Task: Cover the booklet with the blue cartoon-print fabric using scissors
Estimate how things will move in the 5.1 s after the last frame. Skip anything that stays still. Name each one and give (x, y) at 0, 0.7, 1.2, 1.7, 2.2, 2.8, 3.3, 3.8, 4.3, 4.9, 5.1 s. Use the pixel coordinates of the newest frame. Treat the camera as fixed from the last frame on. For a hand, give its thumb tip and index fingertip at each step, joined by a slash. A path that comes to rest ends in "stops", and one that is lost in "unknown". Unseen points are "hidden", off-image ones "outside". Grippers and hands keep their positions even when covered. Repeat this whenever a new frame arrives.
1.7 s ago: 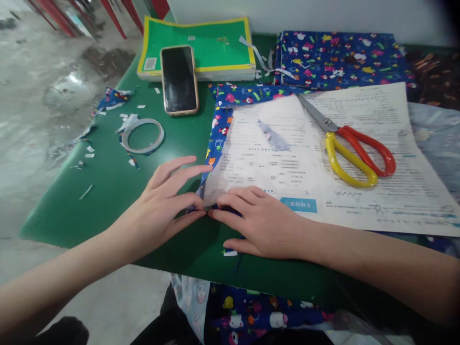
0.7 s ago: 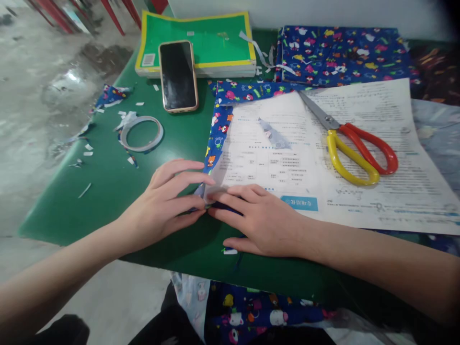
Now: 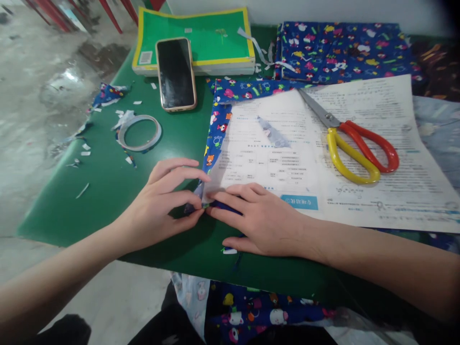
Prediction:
left hand: (199, 203)/(198, 211) (194, 208)/(183, 206) (200, 212)/(187, 218) (196, 215)/(188, 218) (197, 213)/(193, 221) (200, 217)/(206, 219) (207, 229)/(213, 215) (209, 240)/(215, 215) (209, 239)/(214, 214) (212, 233)/(219, 209) (195, 220)/(209, 204)
right hand: (224, 245)/(209, 210) (225, 246)/(209, 210) (226, 244)/(208, 213) (228, 244)/(207, 214) (226, 244)/(206, 217) (230, 245)/(216, 216) (235, 226)/(222, 213) (231, 244)/(212, 218) (234, 247)/(213, 214) (268, 229)/(255, 208) (315, 212)/(303, 191)

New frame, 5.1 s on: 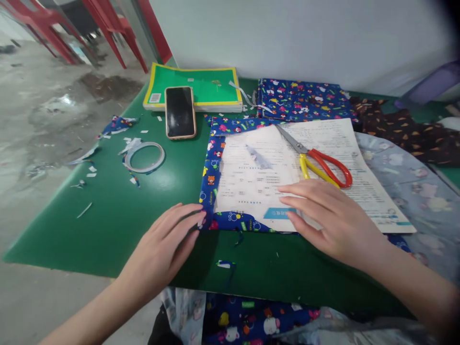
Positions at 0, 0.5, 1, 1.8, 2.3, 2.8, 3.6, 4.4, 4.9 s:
left hand: (195, 231)/(208, 217) (207, 238)/(218, 232) (200, 226)/(213, 218) (212, 214)/(211, 217) (210, 220)/(215, 218) (208, 250)/(214, 228) (203, 234)/(212, 226) (205, 228)/(215, 227) (195, 214)/(197, 223)
right hand: (291, 218)/(280, 202) (314, 181)/(310, 162) (319, 174)/(319, 158) (269, 256)/(255, 238) (270, 251)/(255, 239) (270, 253)/(255, 239) (280, 247)/(266, 238) (278, 235)/(271, 232) (286, 233)/(278, 233)

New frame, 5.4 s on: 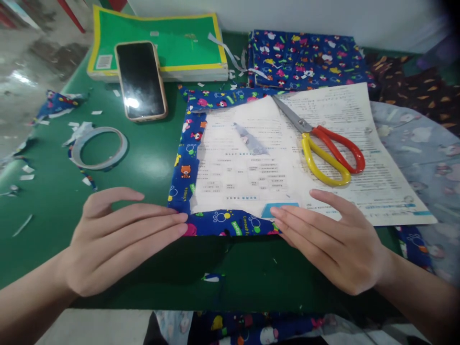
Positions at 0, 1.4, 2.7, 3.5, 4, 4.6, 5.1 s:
red and yellow scissors: (313, 137) (313, 137) (316, 136) (319, 145) (401, 96) (372, 123) (349, 139)
blue cartoon-print cover fabric: (185, 171) (191, 156) (191, 156) (190, 160) stops
right hand: (290, 239)/(280, 230) (308, 205)/(300, 198) (346, 156)/(336, 141) (324, 172)/(338, 160) (359, 156)/(369, 132) (340, 161)/(361, 133) (321, 174)/(343, 145)

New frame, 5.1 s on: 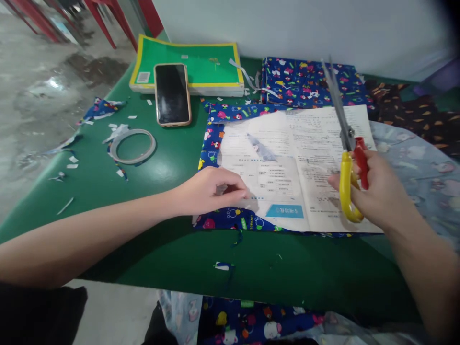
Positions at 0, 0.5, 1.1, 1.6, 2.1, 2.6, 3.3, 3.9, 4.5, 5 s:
red and yellow scissors: (349, 151) (343, 163) (317, 213) (324, 208) (324, 213) (316, 216) (311, 217) stops
blue cartoon-print cover fabric: (209, 161) (208, 173) (208, 173) (208, 173) (209, 170) (209, 168) stops
left hand: (246, 195)/(247, 200) (265, 335)/(285, 292) (259, 324)/(283, 264) (243, 308)/(247, 302) (233, 217)/(236, 206) (233, 217)/(233, 209) (232, 216)/(230, 213) (231, 217)/(226, 212) (231, 216)/(232, 204) (232, 216)/(229, 206)
right hand: (324, 181)/(344, 157) (327, 192)/(340, 166) (330, 232)/(321, 201) (338, 229)/(329, 196) (340, 231)/(328, 201) (331, 233)/(323, 205) (327, 233)/(318, 205) (327, 234)/(319, 212) (328, 233)/(321, 214) (326, 234)/(317, 213)

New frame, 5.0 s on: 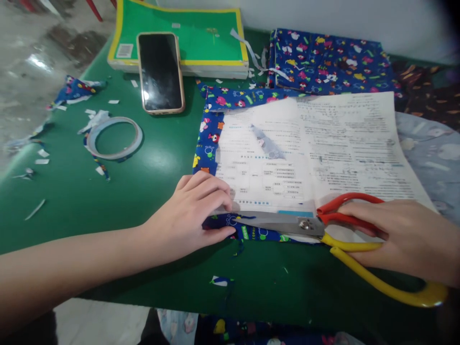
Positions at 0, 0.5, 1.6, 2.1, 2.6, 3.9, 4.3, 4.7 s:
red and yellow scissors: (321, 228) (322, 226) hidden (361, 173) (345, 209) hidden (294, 214) (294, 215)
left hand: (231, 223)/(228, 213) (231, 223)/(226, 214) (237, 214)/(238, 214) (240, 218)/(241, 216) (236, 216)/(236, 219) stops

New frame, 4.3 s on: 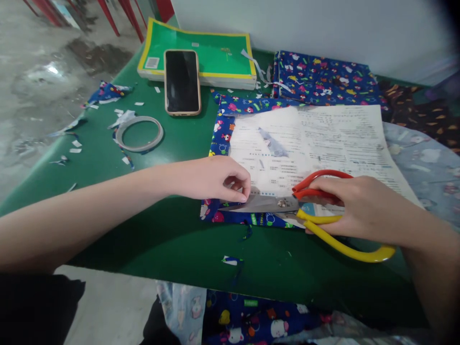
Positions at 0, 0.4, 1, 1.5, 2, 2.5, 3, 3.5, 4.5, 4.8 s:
red and yellow scissors: (297, 205) (297, 206) (301, 202) (350, 149) (356, 143) (354, 146) (354, 146) (354, 146) (358, 140) (358, 140)
blue cartoon-print cover fabric: (220, 150) (221, 150) (223, 139) (227, 119) (227, 119) (227, 119) (227, 119) (227, 119) (220, 144) (220, 147)
left hand: (246, 199)/(243, 202) (247, 199)/(243, 203) (250, 185)/(247, 188) (205, 113)/(204, 113) (219, 169)/(223, 152) (234, 207)/(231, 158) (231, 186)/(237, 153) (245, 210)/(245, 165) (219, 194)/(240, 199) (224, 186)/(243, 181)
right hand: (308, 222)/(306, 199) (308, 225)/(305, 201) (315, 216)/(311, 198) (350, 169)/(367, 157) (353, 162)/(369, 159) (350, 161)/(365, 162) (353, 163)/(371, 163) (355, 163)/(371, 161) (248, 207)/(245, 192) (249, 204)/(249, 200)

